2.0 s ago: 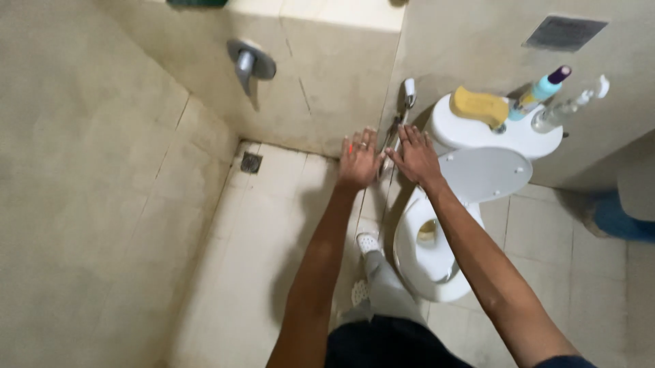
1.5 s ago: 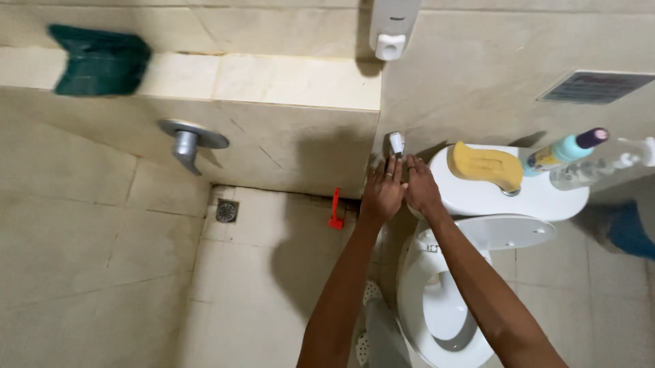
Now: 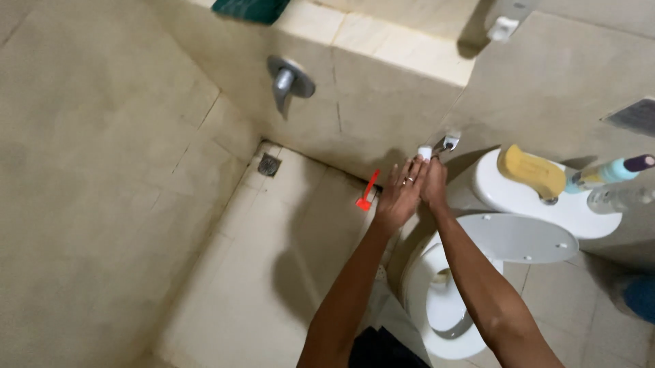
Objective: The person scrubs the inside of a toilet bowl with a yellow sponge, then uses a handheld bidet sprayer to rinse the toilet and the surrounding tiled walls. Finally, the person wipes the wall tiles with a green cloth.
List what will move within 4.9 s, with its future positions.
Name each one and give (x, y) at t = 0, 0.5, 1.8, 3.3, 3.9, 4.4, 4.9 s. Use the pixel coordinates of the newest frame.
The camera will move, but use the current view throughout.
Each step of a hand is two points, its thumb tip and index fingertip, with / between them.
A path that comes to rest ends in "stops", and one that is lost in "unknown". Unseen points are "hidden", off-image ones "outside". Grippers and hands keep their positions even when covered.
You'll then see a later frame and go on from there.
white handheld bidet sprayer: (425, 157) (347, 164) (378, 138) (403, 143) (417, 149) (428, 147) (391, 152)
left hand: (414, 189)/(425, 161) (340, 202)/(343, 169) (369, 170)/(373, 135) (391, 169)/(398, 139) (410, 169)/(413, 143) (412, 172)/(423, 142) (374, 180)/(384, 146)
right hand: (431, 158)/(420, 162) (338, 170)/(348, 161) (374, 159)/(377, 133) (396, 163)/(400, 136) (411, 167)/(412, 150) (422, 171)/(422, 149) (386, 173)/(388, 147)

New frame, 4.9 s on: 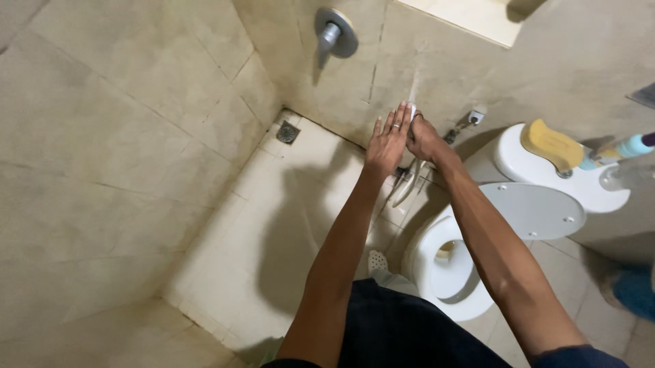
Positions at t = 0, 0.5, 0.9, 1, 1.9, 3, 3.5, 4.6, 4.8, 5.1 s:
white handheld bidet sprayer: (412, 116) (359, 106) (374, 102) (379, 102) (440, 118) (368, 126) (330, 139) (381, 152) (399, 153) (409, 153)
left hand: (395, 141)/(408, 107) (344, 137)/(350, 97) (356, 130)/(367, 91) (360, 131)/(373, 91) (418, 139)/(438, 107) (357, 148)/(359, 118) (320, 158)/(318, 131) (370, 167)/(374, 143) (382, 171)/(394, 144) (392, 172)/(403, 142)
right hand: (406, 135)/(409, 111) (351, 128)/(354, 98) (365, 124)/(366, 99) (371, 123)/(374, 100) (426, 136)/(434, 115) (360, 147)/(368, 128) (330, 160)/(331, 145) (376, 169)/(376, 152) (394, 174)/(394, 158) (402, 172)/(402, 161)

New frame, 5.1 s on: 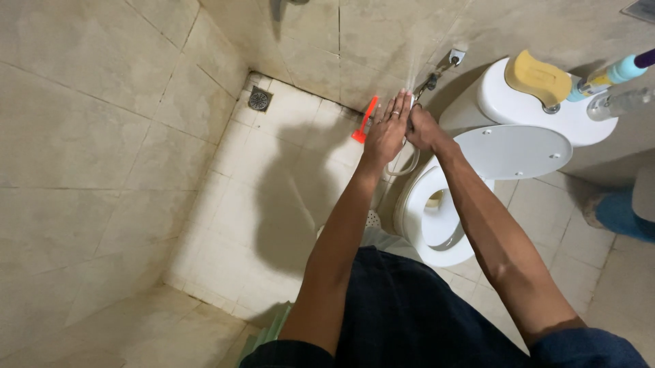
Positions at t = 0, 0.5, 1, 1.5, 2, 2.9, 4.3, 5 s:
white handheld bidet sprayer: (412, 104) (369, 96) (304, 84) (236, 61) (203, 40) (283, 16) (158, 30) (248, 12)
left hand: (396, 127)/(407, 92) (361, 120)/(363, 88) (296, 108)/(292, 74) (224, 84)/(209, 49) (192, 67)/(174, 27) (266, 43)/outside (154, 59)/(125, 18) (235, 42)/outside
right hand: (406, 126)/(404, 114) (364, 121)/(364, 96) (304, 106)/(301, 90) (241, 84)/(242, 65) (210, 66)/(206, 47) (277, 42)/(279, 9) (167, 58)/(161, 32) (247, 38)/(249, 11)

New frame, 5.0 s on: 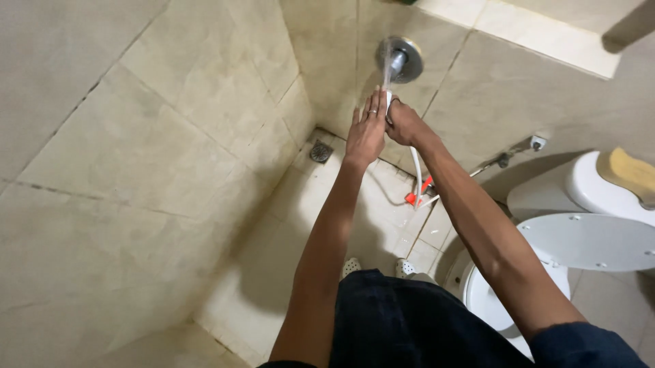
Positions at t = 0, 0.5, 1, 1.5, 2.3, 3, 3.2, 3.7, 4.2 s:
white handheld bidet sprayer: (389, 102) (425, 106) (382, 100) (308, 103) (340, 102) (314, 116) (304, 118) (341, 119) (410, 136)
left hand: (375, 127)/(383, 89) (410, 132)/(423, 95) (371, 129)/(376, 88) (306, 127)/(297, 93) (336, 124)/(330, 90) (313, 136)/(302, 107) (304, 138)/(292, 109) (338, 139)/(331, 110) (399, 155)/(407, 123)
right hand: (383, 123)/(388, 101) (416, 127)/(424, 106) (377, 122)/(383, 101) (313, 126)/(313, 103) (343, 124)/(346, 107) (316, 137)/(316, 116) (310, 139)/(308, 118) (345, 139)/(348, 120) (405, 155)/(412, 133)

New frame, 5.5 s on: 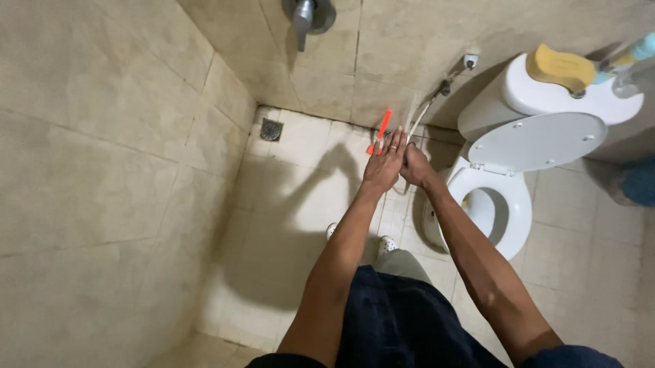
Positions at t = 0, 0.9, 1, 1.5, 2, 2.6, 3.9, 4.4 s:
white handheld bidet sprayer: (406, 144) (298, 153) (283, 156) (239, 169) (275, 165) (346, 163) (393, 178) (322, 186)
left hand: (389, 162)/(404, 131) (292, 173)/(284, 145) (280, 177)/(270, 150) (244, 187)/(223, 163) (271, 187)/(258, 159) (335, 181)/(336, 153) (388, 196)/(389, 170) (319, 204)/(311, 179)
right hand: (397, 162)/(401, 153) (303, 172)/(301, 151) (290, 175)/(288, 156) (250, 186)/(245, 169) (281, 183)/(280, 163) (347, 182)/(349, 165) (390, 197)/(393, 175) (327, 205)/(325, 186)

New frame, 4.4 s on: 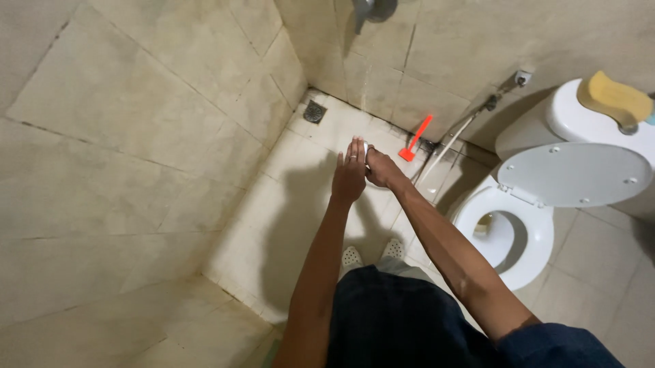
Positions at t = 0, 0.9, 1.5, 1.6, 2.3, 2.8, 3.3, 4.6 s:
white handheld bidet sprayer: (365, 151) (334, 139) (430, 134) (440, 136) (436, 136) (362, 127) (282, 95) (237, 7)
left hand: (359, 165)/(360, 138) (334, 152)/(325, 126) (418, 151)/(430, 118) (428, 156)/(441, 122) (419, 154)/(436, 121) (349, 154)/(354, 116) (277, 122)/(264, 83) (236, 32)/outside
right hand: (364, 170)/(368, 152) (337, 154)/(340, 137) (422, 150)/(428, 138) (431, 154)/(436, 144) (426, 156)/(431, 146) (359, 149)/(360, 128) (287, 113)/(277, 93) (250, 27)/(245, 19)

